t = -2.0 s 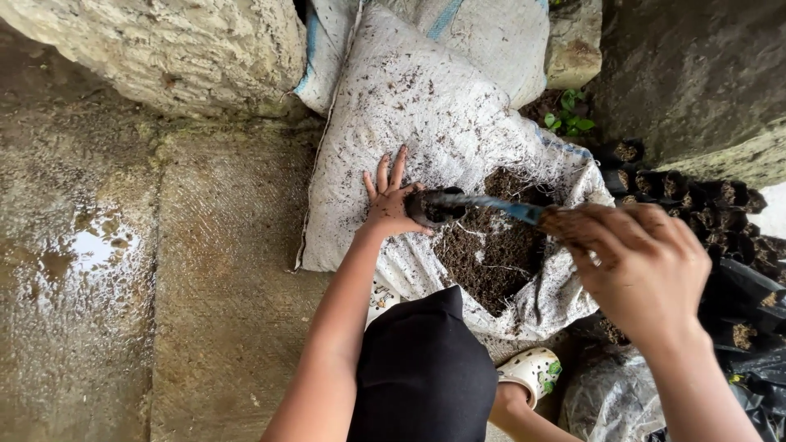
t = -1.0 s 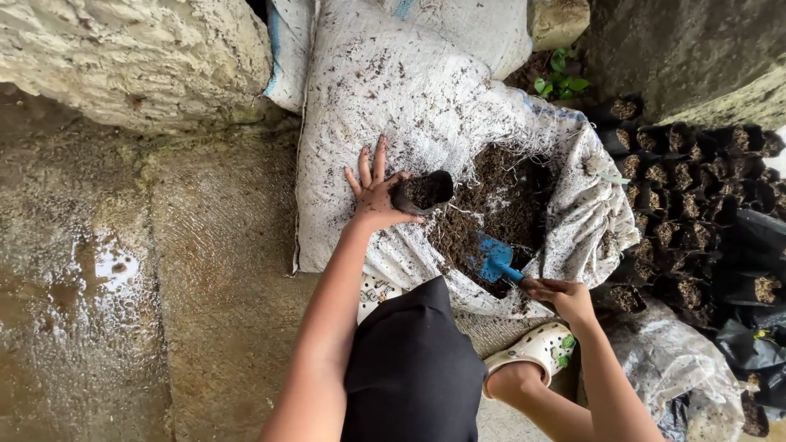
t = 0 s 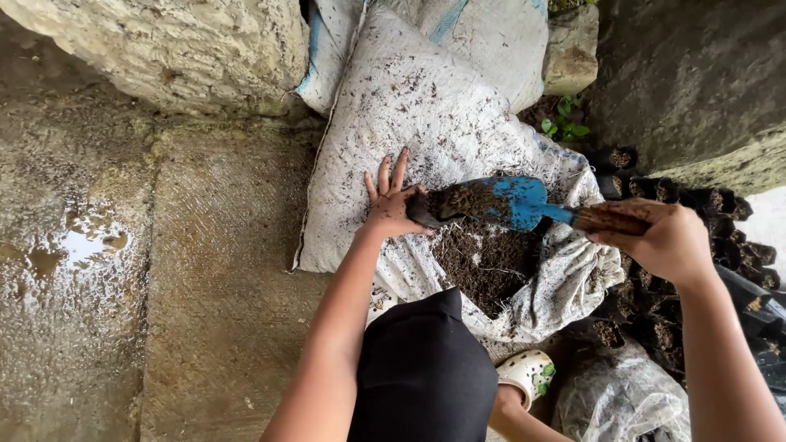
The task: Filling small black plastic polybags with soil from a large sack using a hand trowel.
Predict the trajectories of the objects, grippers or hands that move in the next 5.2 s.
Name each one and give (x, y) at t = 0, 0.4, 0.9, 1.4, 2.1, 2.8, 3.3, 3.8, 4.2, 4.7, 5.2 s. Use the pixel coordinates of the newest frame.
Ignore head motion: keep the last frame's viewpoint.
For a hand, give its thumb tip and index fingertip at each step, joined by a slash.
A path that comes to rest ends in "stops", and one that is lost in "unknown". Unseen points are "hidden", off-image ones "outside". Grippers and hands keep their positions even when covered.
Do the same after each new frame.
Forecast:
blue hand trowel: (531, 206) (519, 208) (551, 220) (514, 296) (488, 285) (545, 231) (570, 226) (507, 274) (492, 259) (527, 260) (526, 234)
right hand: (596, 234)/(607, 210) (572, 226)/(575, 216) (606, 258)/(630, 243) (542, 332)/(550, 323) (511, 323)/(514, 316) (594, 279)/(609, 262) (615, 271)/(639, 257) (524, 306)/(534, 301) (508, 291)/(516, 288) (560, 307)/(566, 299) (565, 284)/(574, 262)

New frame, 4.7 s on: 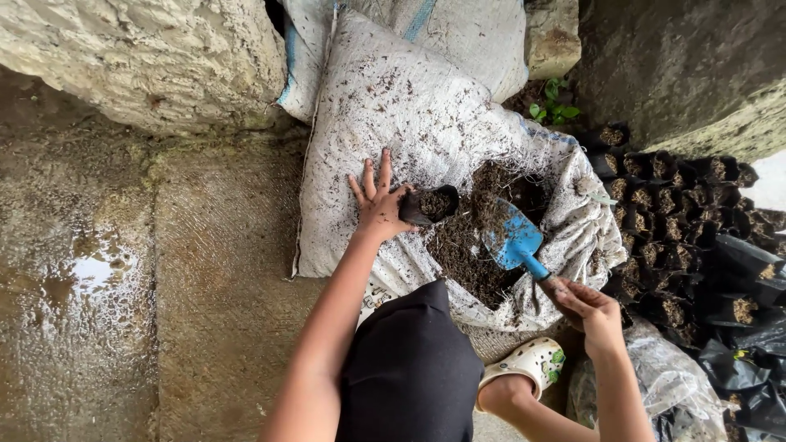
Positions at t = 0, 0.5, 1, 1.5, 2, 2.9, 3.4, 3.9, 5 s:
blue hand trowel: (523, 249) (513, 223) (516, 231) (528, 224) (511, 263) (512, 250) (507, 217) (486, 213) (483, 220)
left hand: (419, 225)/(413, 187) (418, 226)/(413, 198) (422, 227)/(414, 193) (420, 228)/(413, 198) (421, 224)/(410, 160) (421, 226)/(416, 198) (417, 227)/(413, 198) (429, 228)/(427, 192) (428, 226)/(409, 157)
right hand: (560, 294)/(566, 285) (556, 270)/(565, 247) (565, 264)/(573, 253) (587, 259)/(597, 255) (539, 293)/(542, 286) (543, 301)/(542, 286) (556, 247)/(555, 234) (551, 240)/(522, 228) (529, 247)/(523, 241)

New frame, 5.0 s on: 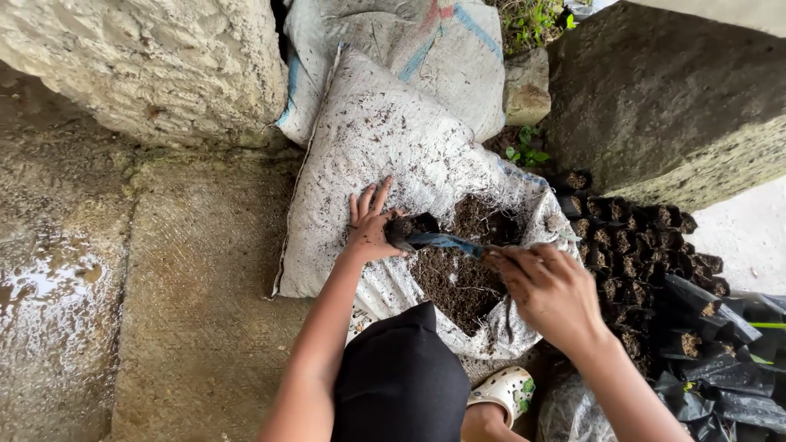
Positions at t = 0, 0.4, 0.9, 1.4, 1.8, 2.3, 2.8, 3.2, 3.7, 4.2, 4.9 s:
blue hand trowel: (467, 247) (459, 237) (475, 237) (475, 236) (468, 237) (537, 295) (498, 294) (508, 292) (471, 302) (465, 307) (452, 298)
left hand: (413, 251)/(398, 185) (410, 254)/(403, 199) (404, 258)/(404, 226) (405, 255)/(403, 222) (408, 255)/(403, 222) (411, 255)/(404, 225) (421, 248)/(407, 202) (418, 248)/(405, 206) stops
right hand: (508, 274)/(502, 268) (488, 258)/(482, 253) (522, 244)/(505, 240) (525, 248)/(507, 237) (513, 245)/(493, 234) (557, 315)/(572, 314) (502, 337)/(510, 319) (508, 332)/(524, 315) (481, 338)/(489, 318) (469, 342)/(479, 330) (460, 331)/(465, 326)

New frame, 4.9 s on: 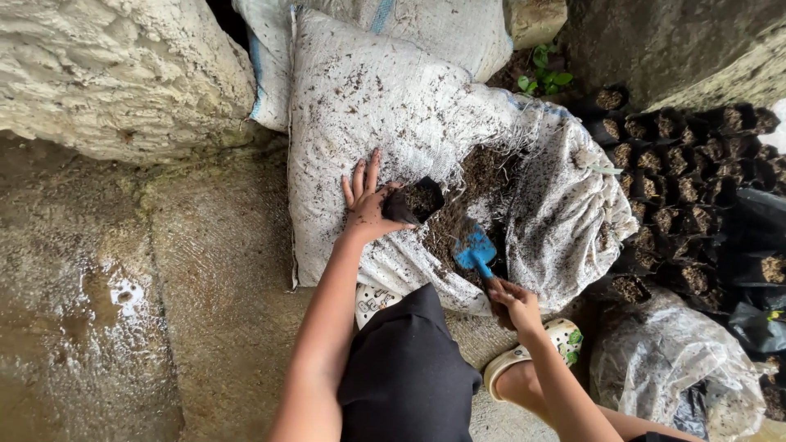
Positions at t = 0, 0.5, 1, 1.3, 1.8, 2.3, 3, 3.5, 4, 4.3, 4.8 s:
blue hand trowel: (479, 259) (508, 261) (511, 229) (484, 216) (491, 216) (467, 221) (476, 213) (454, 223) (478, 232) (553, 233) (490, 269)
small black polybag: (413, 203) (413, 202) (409, 203) (402, 205) (413, 201) (412, 199) (410, 203) (415, 203) (410, 206) (406, 210) (396, 223)
left hand: (422, 224)/(400, 177) (414, 228)/(404, 192) (417, 225)/(398, 177) (418, 226)/(398, 179) (416, 226)/(407, 188) (414, 227)/(405, 193) (416, 225)/(400, 172) (418, 228)/(410, 180) (403, 231)/(407, 187) (406, 237)/(408, 186) (399, 237)/(392, 204)
right hand: (492, 293)/(497, 285) (527, 308)/(528, 290) (554, 289)/(558, 257) (531, 262)/(544, 237) (548, 261)/(541, 239) (516, 248)/(489, 233) (529, 246)/(531, 230) (474, 257)/(471, 248) (530, 265)/(515, 261) (588, 271)/(597, 251) (513, 298)/(520, 289)

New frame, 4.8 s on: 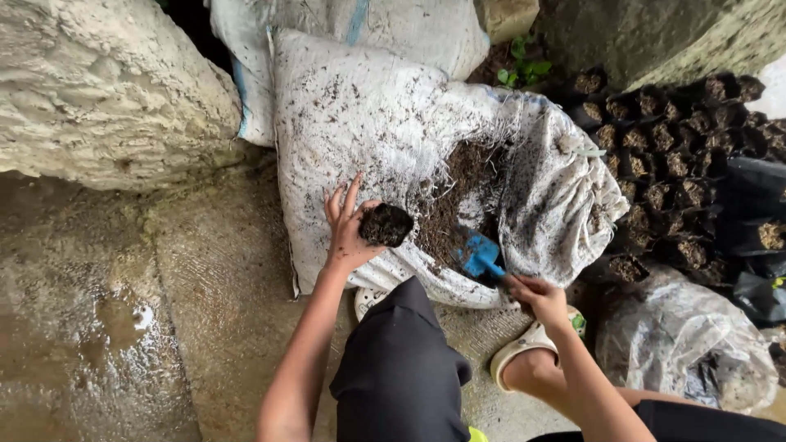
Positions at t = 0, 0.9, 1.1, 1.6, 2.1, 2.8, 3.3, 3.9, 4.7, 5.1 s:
blue hand trowel: (486, 263) (512, 228) (505, 210) (458, 214) (455, 224) (442, 213) (423, 221) (425, 228) (431, 228) (523, 219)
left hand: (390, 238)/(379, 207) (410, 245)/(389, 207) (410, 240)/(387, 208) (407, 240)/(385, 207) (405, 239)/(384, 208) (408, 246)/(386, 212) (403, 245)/(383, 207) (404, 250)/(386, 208) (397, 242)/(379, 211) (399, 244)/(379, 212)
right hand: (512, 289)/(519, 279) (570, 268)/(566, 247) (586, 245)/(576, 219) (522, 244)/(518, 219) (529, 262)/(489, 238) (502, 240)/(477, 223) (472, 242)/(440, 227) (479, 241)/(461, 232) (481, 242)/(470, 233) (554, 248)/(561, 236)

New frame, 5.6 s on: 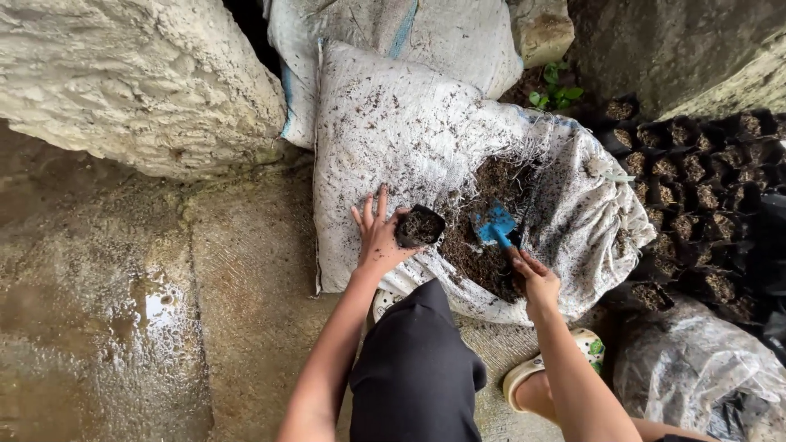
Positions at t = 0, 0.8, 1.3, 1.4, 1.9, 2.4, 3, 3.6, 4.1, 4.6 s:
blue hand trowel: (501, 233) (518, 227) (489, 227) (493, 225) (459, 238) (461, 225) (462, 237) (462, 223) (464, 238) (451, 229)
left hand: (423, 248)/(408, 218) (429, 251)/(412, 201) (429, 248)/(410, 210) (431, 249)/(412, 206) (430, 248)/(411, 206) (429, 252)/(412, 212) stops
right hand: (513, 261)/(521, 255) (594, 261)/(585, 242) (546, 274)/(534, 257) (551, 276)/(550, 276) (516, 275)/(487, 252) (511, 264)/(481, 240) (513, 276)/(493, 252) (507, 263)/(494, 238) (511, 262)/(500, 246) (498, 266)/(477, 244)

